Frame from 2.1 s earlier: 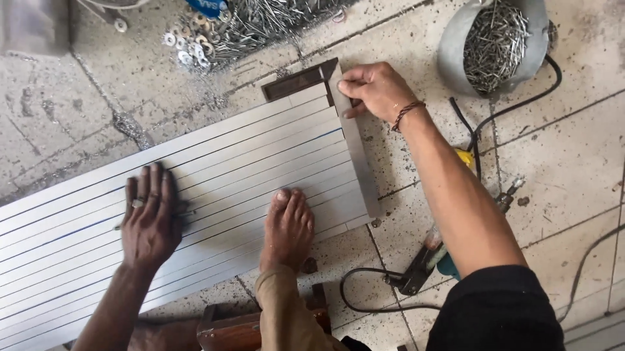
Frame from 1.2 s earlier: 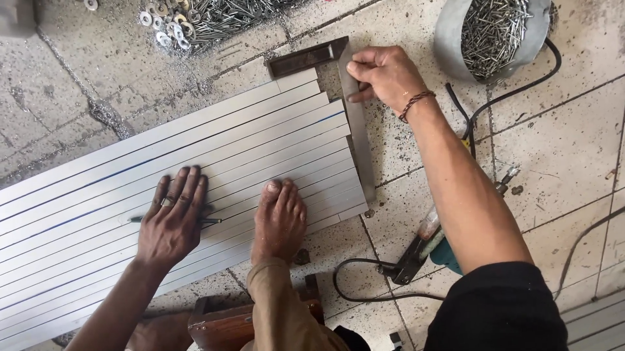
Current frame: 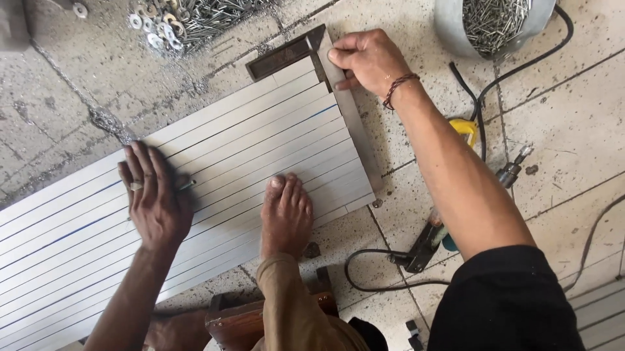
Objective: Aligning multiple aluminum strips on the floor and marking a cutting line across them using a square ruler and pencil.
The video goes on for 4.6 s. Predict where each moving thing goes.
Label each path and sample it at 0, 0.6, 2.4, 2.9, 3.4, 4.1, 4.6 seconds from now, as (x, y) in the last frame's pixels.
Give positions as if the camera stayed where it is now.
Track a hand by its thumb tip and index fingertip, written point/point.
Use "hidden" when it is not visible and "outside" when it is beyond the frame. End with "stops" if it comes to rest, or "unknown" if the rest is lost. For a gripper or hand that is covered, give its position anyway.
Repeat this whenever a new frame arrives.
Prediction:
metal try square with dark handle: (342, 95) (336, 95) hidden (400, 75) (400, 75) (400, 75) (434, 118)
dark green pencil: (171, 195) (198, 188) (91, 223) (89, 200) (91, 203) (87, 190) (120, 181)
set of side-by-side aluminum strips: (171, 205) (202, 209) (109, 283) (115, 269) (114, 292) (89, 294) (155, 238)
left hand: (186, 180)/(154, 149) (209, 188)/(174, 151) (85, 209)/(87, 194) (90, 193)/(93, 181) (105, 195)/(100, 173) (91, 203)/(97, 190) (136, 158)/(136, 155)

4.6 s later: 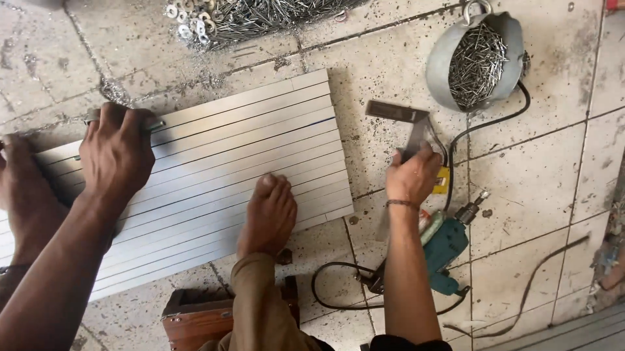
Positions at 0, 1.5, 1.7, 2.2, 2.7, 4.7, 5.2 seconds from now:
metal try square with dark handle: (414, 144) (368, 117) (365, 99) (340, 96) (338, 106) (347, 104) (406, 64)
dark green pencil: (127, 138) (154, 179) (150, 180) (140, 179) (150, 180) hidden hidden
set of side-by-side aluminum strips: (146, 200) (154, 193) (148, 198) (138, 192) (154, 186) (247, 138) (247, 138)
left hand: (148, 120)/(148, 119) (180, 161)/(172, 130) (177, 161)/(169, 130) (176, 158)/(164, 129) (180, 160)/(170, 131) unknown
right hand: (398, 151)/(422, 144) (357, 111)/(351, 117) (351, 95)/(355, 94) (328, 88)/(324, 83) (326, 103)/(321, 88) (351, 88)/(348, 78) (425, 75)/(416, 70)

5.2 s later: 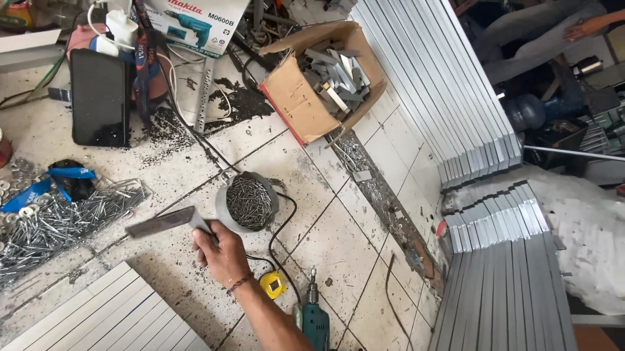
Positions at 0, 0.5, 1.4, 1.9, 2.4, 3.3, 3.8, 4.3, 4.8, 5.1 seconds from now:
metal try square with dark handle: (195, 222) (170, 282) (150, 273) (160, 277) stops
set of side-by-side aluminum strips: (103, 320) outside outside outside outside outside outside outside outside outside
right hand: (198, 232)/(193, 230) (167, 265)/(166, 258) (141, 259)/(140, 254) (149, 259)/(143, 257) (149, 261)/(143, 258) (148, 262)/(142, 260) (145, 264)/(141, 262) (145, 265)/(140, 260) (147, 264)/(150, 272) (149, 263)/(152, 272)

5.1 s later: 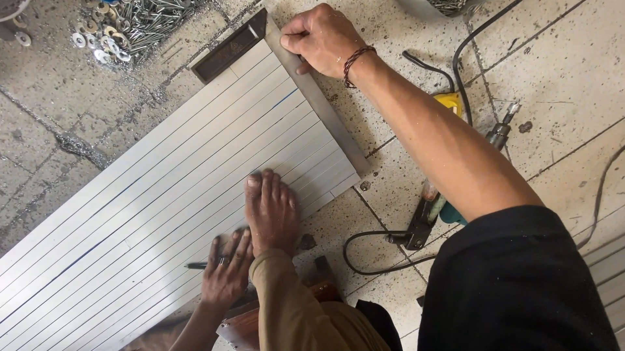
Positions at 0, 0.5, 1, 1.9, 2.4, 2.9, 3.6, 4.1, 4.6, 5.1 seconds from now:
dark green pencil: (221, 266) (221, 267) (210, 280) (82, 203) (162, 222) (196, 224) (199, 251) (157, 233) (101, 198) (61, 188)
set of side-by-side aluminum strips: (161, 219) (165, 219) (167, 220) (138, 240) (156, 227) (159, 225) (166, 226) (153, 223) (115, 250) (111, 254)
left hand: (243, 261)/(253, 239) (243, 260)/(259, 245) (221, 276)/(249, 255) (89, 189)/(100, 171) (178, 206)/(190, 178) (219, 214)/(230, 189) (226, 241)/(234, 215) (169, 219)/(160, 189) (118, 184)/(100, 163) (96, 186)/(107, 181)
right hand: (283, 42)/(287, 56) (281, 40)/(280, 49) (287, 46)/(289, 56) (283, 48)/(285, 58) (285, 46)/(288, 61) (282, 47)/(288, 55) (286, 49)/(282, 45) (283, 47)/(286, 61) (282, 47)/(287, 68) (278, 54)/(281, 48)

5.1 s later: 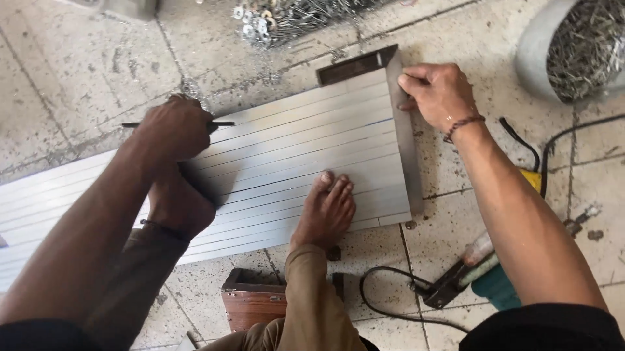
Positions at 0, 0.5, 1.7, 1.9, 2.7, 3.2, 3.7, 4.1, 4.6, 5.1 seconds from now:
metal try square with dark handle: (400, 101) (402, 104) (397, 104) (398, 104) (399, 101) (400, 100) (399, 100) (397, 103) (398, 102) (478, 83)
dark green pencil: (178, 124) (336, 50) (277, 210) (268, 234) (375, 39) (375, 38) (373, 39) (354, 48) (330, 60) (306, 71)
set of side-by-side aluminum strips: (200, 190) (231, 180) stops
left hand: (203, 132)/(209, 132) (352, 74)/(349, 54) (315, 159)/(344, 143) (268, 227)/(310, 219) (386, 62)/(381, 50) (380, 65)/(379, 49) (380, 76)/(380, 46) (374, 76)/(368, 46) (374, 72)/(374, 41) (333, 67)/(317, 69)
right hand: (396, 84)/(398, 79) (402, 83)/(396, 77) (412, 82)/(412, 101) (413, 86)/(417, 102) (419, 166)/(421, 175) (420, 167)/(420, 177) (421, 165)/(416, 166) (417, 164)/(415, 173) (420, 164)/(421, 175) (472, 201)/(498, 185)

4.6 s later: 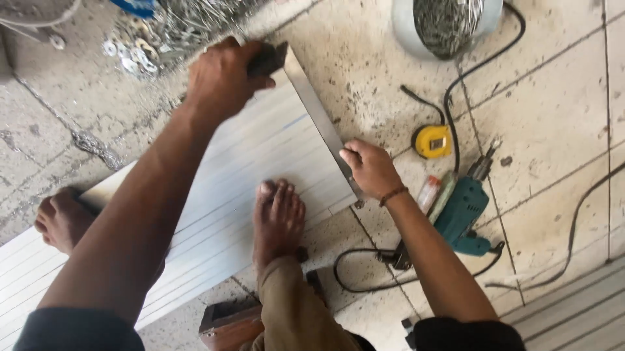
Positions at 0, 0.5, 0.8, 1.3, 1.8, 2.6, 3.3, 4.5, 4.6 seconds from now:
metal try square with dark handle: (308, 96) (369, 62) (369, 62) (369, 62) (359, 53) (271, 111) (269, 122) (283, 140) (283, 141)
dark green pencil: (224, 75) (203, 92) (177, 86) (276, 147) (384, 141) (326, 177) (343, 214) stops
left hand: (272, 76)/(262, 46) (228, 82)/(214, 87) (186, 88)/(178, 93) (275, 122)/(271, 109) (303, 57)/(301, 34) (208, 112)/(184, 90) (281, 135)/(239, 82) (325, 173)/(264, 111) (326, 176)/(267, 112)
right hand: (345, 148)/(349, 158) (395, 169)/(411, 149) (396, 254)/(409, 242) (348, 139)/(357, 124) (375, 142)/(379, 136) (308, 180)/(322, 175) (332, 210)/(346, 209) (330, 209)/(332, 217) (330, 209)/(333, 218)

